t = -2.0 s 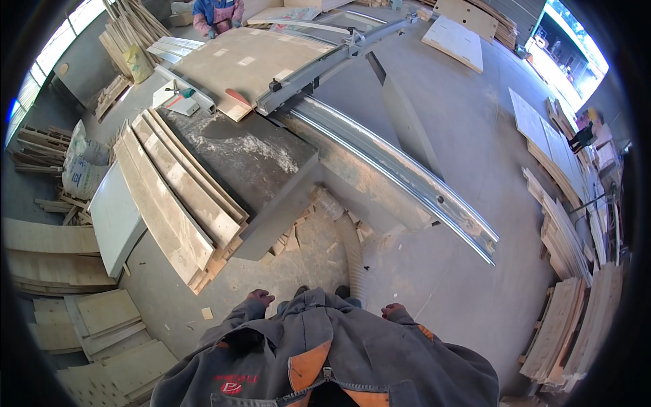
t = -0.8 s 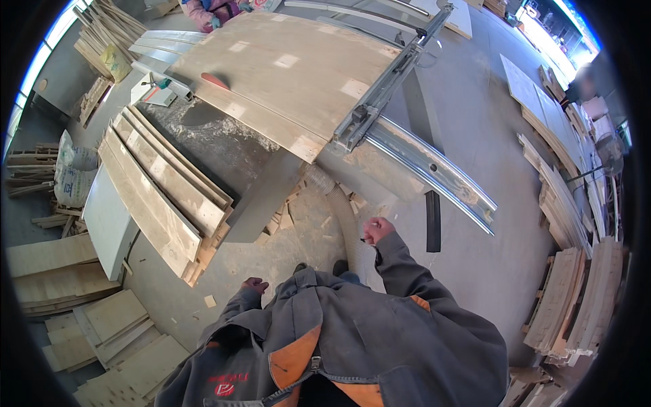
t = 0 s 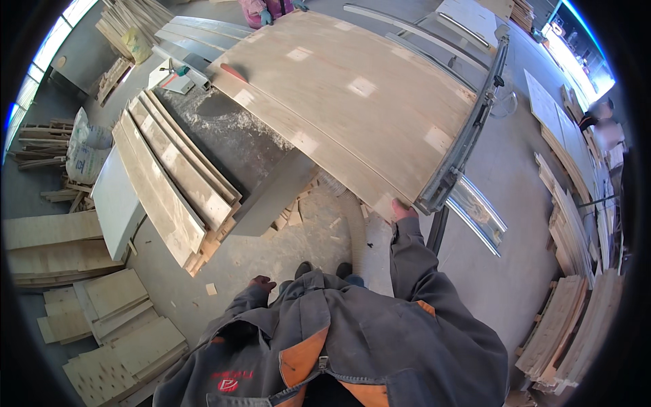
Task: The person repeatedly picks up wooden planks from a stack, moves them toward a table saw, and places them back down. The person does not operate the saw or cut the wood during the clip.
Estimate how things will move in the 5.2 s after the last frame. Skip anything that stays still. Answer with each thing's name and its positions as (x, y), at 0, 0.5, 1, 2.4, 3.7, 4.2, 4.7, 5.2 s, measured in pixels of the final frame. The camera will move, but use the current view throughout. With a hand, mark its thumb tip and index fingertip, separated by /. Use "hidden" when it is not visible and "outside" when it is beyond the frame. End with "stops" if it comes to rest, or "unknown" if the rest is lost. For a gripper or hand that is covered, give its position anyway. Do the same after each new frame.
plywood strip with pale patches: (298, 139) (323, 161) (317, 194) (142, 205) stops
left hand: (274, 284)/(268, 281) (286, 271)/(279, 264) (343, 225)/(349, 221) (168, 267)/(171, 265) (275, 273)/(274, 262) (261, 287)/(257, 282) (263, 281)/(257, 277) (267, 281)/(261, 276)
right hand: (394, 200)/(400, 202) (444, 243)/(443, 239) (450, 293)/(450, 284) (185, 271)/(199, 270) (374, 280)/(377, 280) (371, 275)/(375, 274) stops

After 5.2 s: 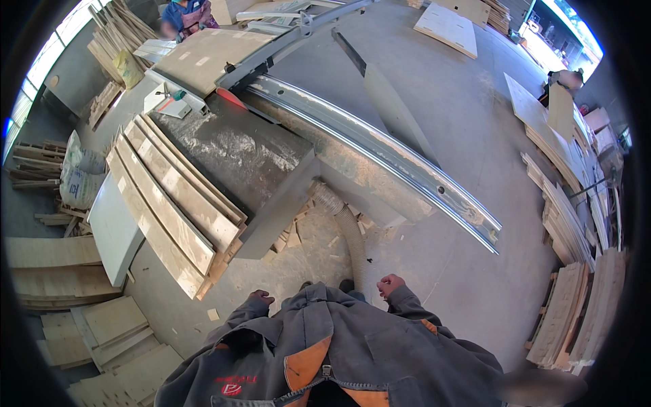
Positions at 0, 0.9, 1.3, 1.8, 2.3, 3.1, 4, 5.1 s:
long plain plywood strip: hidden (230, 110) (230, 110) (230, 110) (230, 110) (288, 152) (321, 172) (223, 183)
left hand: (273, 300)/(266, 295) (275, 300)/(268, 296) (275, 300)/(268, 296) (276, 298)/(270, 293) (275, 298)/(268, 294) (276, 313)/(269, 309) (290, 302)/(282, 296) (225, 220)/(241, 206)
right hand: (377, 285)/(381, 283) (378, 286)/(382, 286) (378, 286)/(382, 286) (379, 285)/(383, 285) (379, 255)/(380, 256) (385, 205)/(384, 203) (438, 247)/(435, 239) (377, 275)/(377, 268)

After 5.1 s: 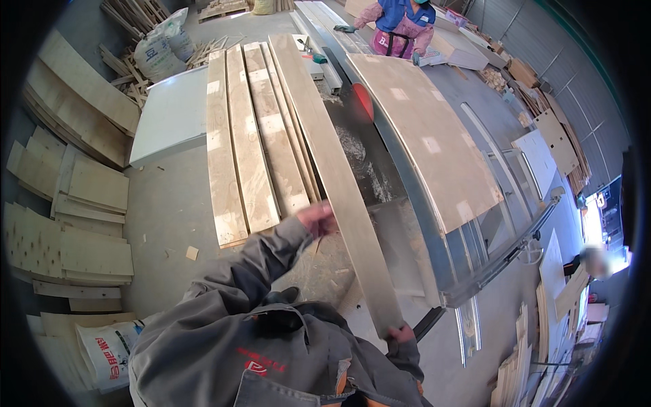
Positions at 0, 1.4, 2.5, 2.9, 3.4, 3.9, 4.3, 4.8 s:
long plain plywood strip: (334, 173) (274, 135) stops
left hand: (329, 211)/(344, 207) (342, 269)/(345, 257) (276, 279)/(272, 273) (274, 285)/(270, 277) stops
right hand: (390, 328)/(390, 321) (364, 338)/(368, 335) (370, 328)/(375, 327) (367, 337)/(370, 336) stops

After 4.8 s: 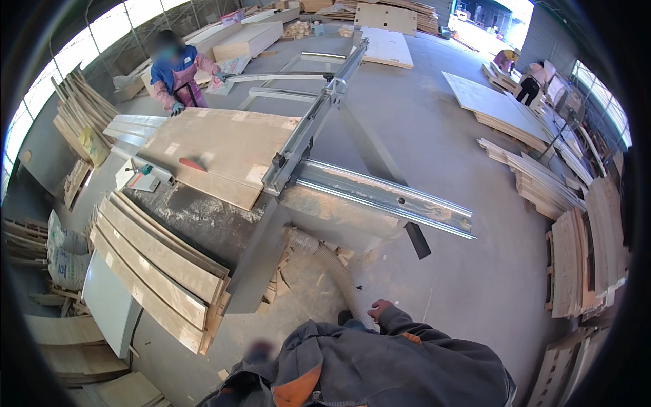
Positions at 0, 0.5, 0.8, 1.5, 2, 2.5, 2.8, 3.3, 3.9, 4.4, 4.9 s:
long plain plywood strip: (216, 186) (216, 186) (216, 186) (216, 186) (216, 186) (272, 216) (263, 233) (236, 256) (151, 263) (136, 290) (138, 277)
left hand: (272, 345)/(266, 344) (271, 342)/(265, 340) (272, 343)/(266, 341) (271, 347)/(264, 345) (280, 345)/(272, 342) (291, 328)/(283, 323) (309, 302)/(306, 299) (312, 262)/(317, 259) (147, 272)/(140, 273) (166, 312)/(153, 309) (165, 301)/(150, 297)
right hand: (367, 312)/(373, 307) (368, 311)/(373, 306) (371, 309)/(375, 303) (393, 255)/(407, 251) (409, 250)/(409, 252) (383, 251)/(384, 250) (442, 278)/(443, 271) (442, 308)/(446, 293) (243, 294)/(238, 290) (199, 332)/(197, 332) (188, 327)/(197, 330)

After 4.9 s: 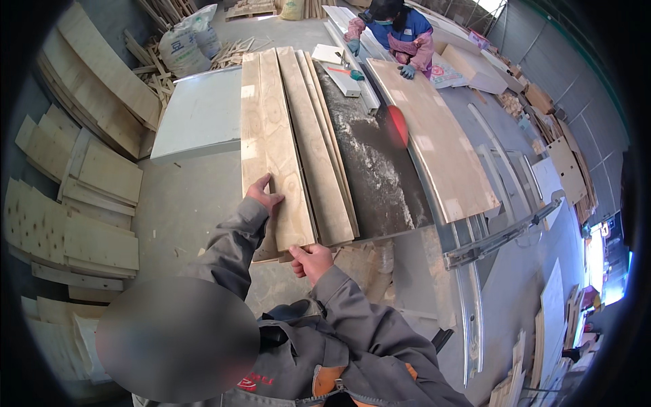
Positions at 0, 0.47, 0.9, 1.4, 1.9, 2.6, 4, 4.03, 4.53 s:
long plain plywood strip: (283, 153) (275, 155) (264, 151) stops
left hand: (280, 196)/(265, 174) (282, 219)/(266, 198) (285, 211)/(271, 196) (297, 223)/(287, 203) (359, 270)/(360, 251) (298, 307)/(300, 295) (300, 311)/(293, 302) stops
right hand: (291, 250)/(294, 258) (362, 306)/(361, 309) (378, 320)/(378, 320) (386, 323)/(387, 322) (387, 337)/(389, 335) (385, 343)/(386, 342) (382, 345)/(382, 344) stops

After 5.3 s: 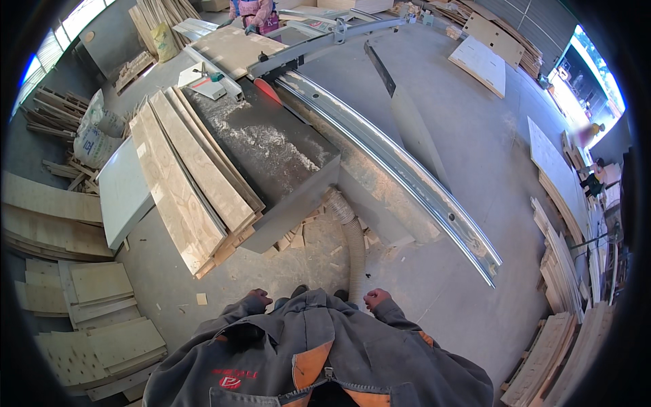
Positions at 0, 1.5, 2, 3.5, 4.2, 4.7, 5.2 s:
right hand: (364, 298)/(368, 297) (362, 298)/(365, 298) (362, 298)/(365, 298) (362, 298)/(366, 298) (362, 286)/(364, 286) (369, 263)/(370, 266) (383, 238)/(380, 239)

